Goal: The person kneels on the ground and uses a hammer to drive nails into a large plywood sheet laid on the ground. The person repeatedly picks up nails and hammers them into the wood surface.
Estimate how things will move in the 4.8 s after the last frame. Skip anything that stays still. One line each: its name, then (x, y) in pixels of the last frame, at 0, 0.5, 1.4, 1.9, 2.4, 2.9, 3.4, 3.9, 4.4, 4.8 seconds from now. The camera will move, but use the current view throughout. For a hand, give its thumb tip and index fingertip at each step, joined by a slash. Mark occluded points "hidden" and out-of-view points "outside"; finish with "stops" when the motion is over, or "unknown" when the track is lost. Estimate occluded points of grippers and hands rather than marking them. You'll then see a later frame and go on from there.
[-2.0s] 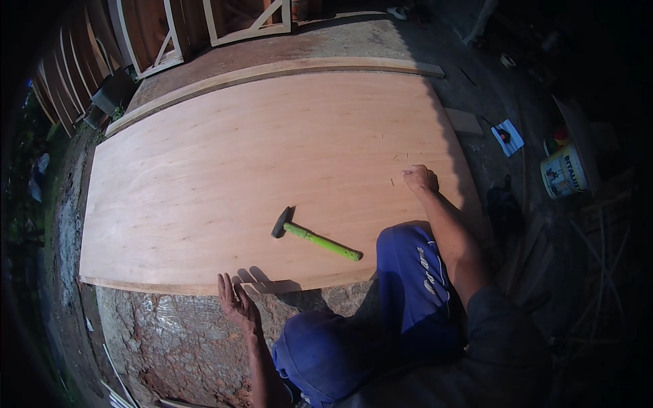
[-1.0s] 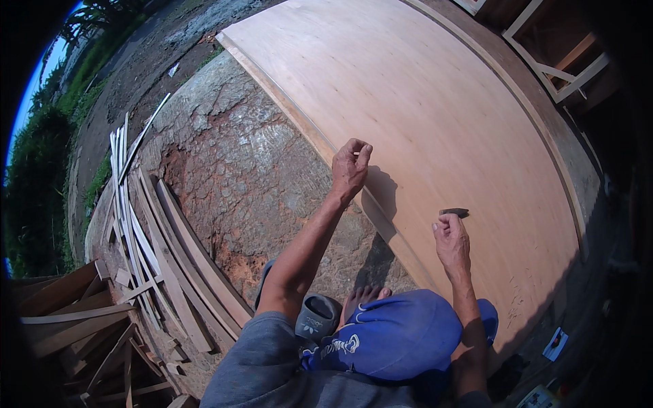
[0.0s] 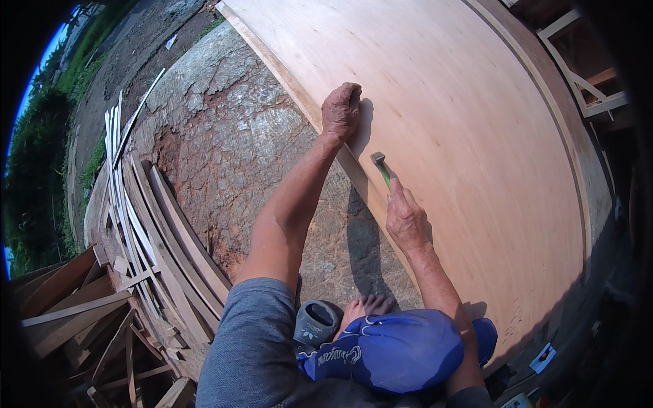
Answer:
green-handled hammer: (389, 178) (388, 177) (389, 177) (375, 157) (371, 149) (386, 165) (329, 171) (330, 162) (336, 151) (340, 155)
small metal nail: (354, 137) (341, 128) (355, 141) (353, 137) (355, 138) stops
left hand: (356, 92)/(357, 87) (341, 129)/(342, 126) (354, 141)/(352, 137) (356, 144)/(353, 138) (356, 144)/(353, 136) (362, 156)/(357, 149) (353, 151)/(361, 161) (360, 158)/(352, 152) (359, 159)/(351, 152) (362, 160)/(362, 153)
right hand: (393, 202)/(395, 176) (392, 197)/(396, 172) (392, 196)/(396, 170) (383, 180)/(385, 148) (382, 176)/(379, 146) (388, 183)/(395, 153) (345, 186)/(340, 169) (340, 181)/(347, 171) (344, 174)/(345, 158) (340, 177)/(343, 163)

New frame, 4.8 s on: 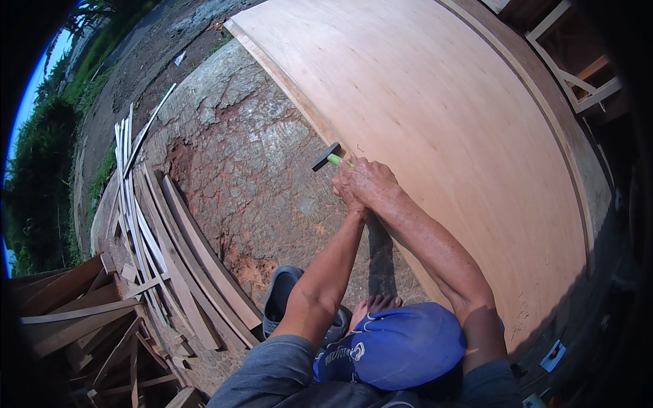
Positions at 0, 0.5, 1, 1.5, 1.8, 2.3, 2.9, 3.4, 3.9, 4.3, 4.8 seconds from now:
green-handled hammer: (338, 161) (345, 154) (363, 149) (363, 154) (358, 151) (459, 205) (461, 208) (461, 208) (461, 208) (466, 207) (415, 137)
small metal nail: hidden hidden hidden hidden hidden hidden (510, 305) (533, 268) (446, 130) (312, 74) (300, 61)
left hand: (358, 166)/(358, 160) (356, 165)/(352, 157) (355, 165)/(344, 152) (355, 169)/(345, 157) (352, 164)/(340, 151) (349, 169)/(343, 149) (338, 160)/(332, 143) (375, 165)/(376, 154) (444, 127)/(446, 131) (319, 75)/(317, 76) (297, 56)/(297, 50)
right hand: (339, 182)/(341, 169) (360, 185)/(356, 154) (374, 181)/(372, 147) (375, 185)/(367, 156) (377, 179)/(370, 149) (460, 234)/(458, 218) (510, 302)/(508, 304) (528, 268)/(528, 269) (449, 126)/(455, 129) (463, 205)/(475, 195) (415, 149)/(418, 139)

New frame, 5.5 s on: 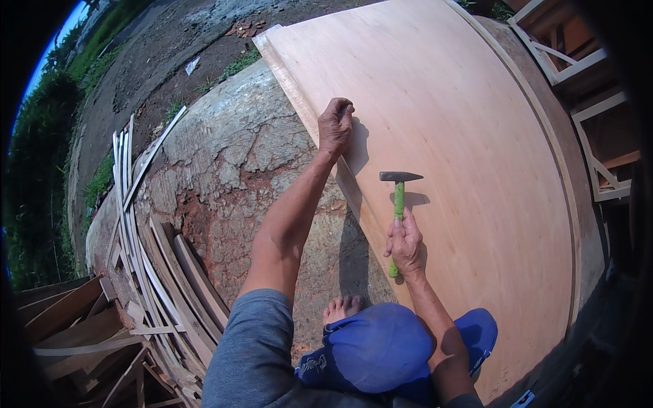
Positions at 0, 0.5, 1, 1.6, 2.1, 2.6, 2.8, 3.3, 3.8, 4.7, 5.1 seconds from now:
green-handled hammer: (399, 209) (398, 208) (360, 136) (387, 154) (375, 154) (347, 130) (345, 132) (352, 129) (368, 134) (456, 222) (456, 222)
small metal nail: (352, 109) (338, 122) (339, 122) (341, 130) hidden hidden hidden hidden hidden hidden hidden
left hand: (350, 106)/(351, 105) (335, 128)/(337, 126) (337, 131)/(338, 127) (337, 139)/(322, 123) (339, 142)/(328, 136) (336, 143)/(324, 135) (336, 143)/(325, 134) (336, 142)/(323, 135) (337, 137)/(324, 127) (318, 150)/(309, 134) (319, 163)/(310, 147)
right hand: (397, 220)/(393, 205) (397, 219)/(395, 204) (368, 165)/(370, 138) (383, 170)/(391, 147) (377, 171)/(383, 145) (364, 171)/(363, 138) (362, 167)/(360, 133) (363, 168)/(362, 133) (388, 165)/(385, 137) (494, 376)/(490, 376) (497, 368)/(498, 367)

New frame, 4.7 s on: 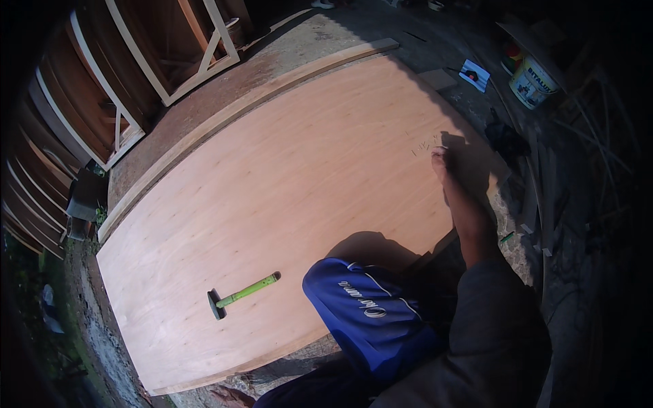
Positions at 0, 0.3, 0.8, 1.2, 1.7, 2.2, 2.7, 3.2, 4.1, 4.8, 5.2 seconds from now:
green-handled hammer: (241, 294) (241, 294) (241, 294) (241, 294) (234, 287) (223, 335) (192, 348) (149, 353) (130, 355) (148, 365) (145, 364)
small metal nail: hidden (420, 150) (378, 143) (224, 312) (193, 362) hidden hidden hidden hidden hidden hidden
left hand: (214, 377)/(206, 379) (221, 380)/(212, 382) (231, 362)/(223, 358) (230, 323)/(227, 314) (192, 365)/(190, 361) (163, 369)/(159, 369) (158, 376)/(153, 376) (157, 377)/(155, 377) (159, 376)/(155, 376) (158, 376)/(156, 377) (153, 379)/(152, 380)
right hand: (433, 150)/(433, 155) (424, 149)/(422, 147) (374, 146)/(373, 143) (225, 310)/(218, 303) (239, 290)/(225, 283) (227, 342)/(220, 336) (196, 359)/(194, 353) (151, 365)/(150, 356) (134, 364)/(130, 356) (153, 373)/(147, 363) (155, 376)/(143, 364)

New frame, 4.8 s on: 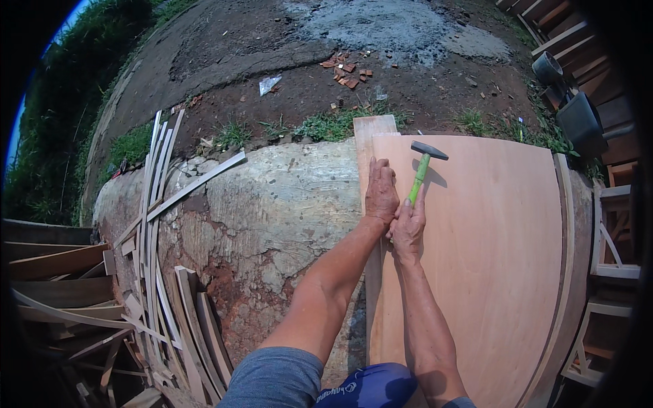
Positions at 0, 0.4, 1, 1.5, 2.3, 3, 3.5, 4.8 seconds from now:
green-handled hammer: (418, 182) (426, 188) (422, 187) (413, 184) (393, 149) (391, 156) (405, 163) outside
left hand: (392, 179)/(392, 173) (391, 165)/(389, 161) (374, 147)/(374, 143) (377, 144)/(376, 142) (376, 144)/(374, 140) (372, 144)/(366, 137) (371, 146)/(366, 140) (413, 277)/(419, 253)
right hand: (409, 199)/(422, 184) (404, 204)/(428, 189) (402, 207)/(424, 193) (398, 205)/(420, 188) (403, 192)/(404, 161) (400, 195)/(403, 164) (410, 206)/(414, 177) outside

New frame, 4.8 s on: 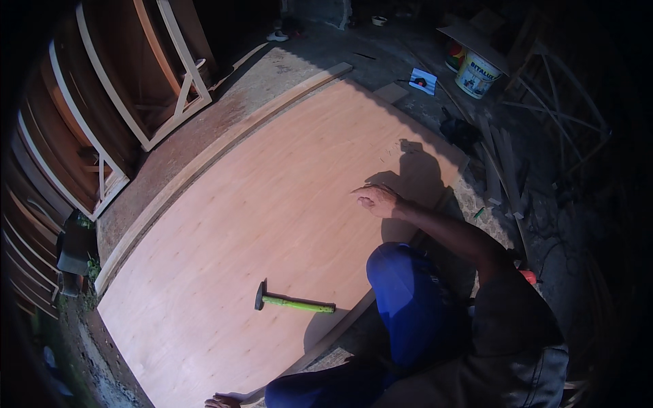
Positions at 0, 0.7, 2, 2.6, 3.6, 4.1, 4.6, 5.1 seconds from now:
green-handled hammer: (292, 302) (292, 302) (292, 302) (283, 298) (459, 171) (464, 173) (464, 156) (471, 142)
small metal nail: hidden (399, 156) (309, 256) (317, 211) hidden hidden hidden hidden
left hand: (214, 388)/(202, 392) (250, 297)/(244, 280) (302, 265)/(302, 261) (323, 215)/(308, 207) (437, 167)/(435, 165) (450, 161)/(444, 156) stops
right hand: (361, 202)/(351, 196) (399, 155)/(398, 153) (314, 257)/(309, 252) (327, 302)/(323, 309) (456, 195)/(463, 178) (464, 191)/(464, 183) (467, 180)/(467, 161) (472, 171)/(474, 150)

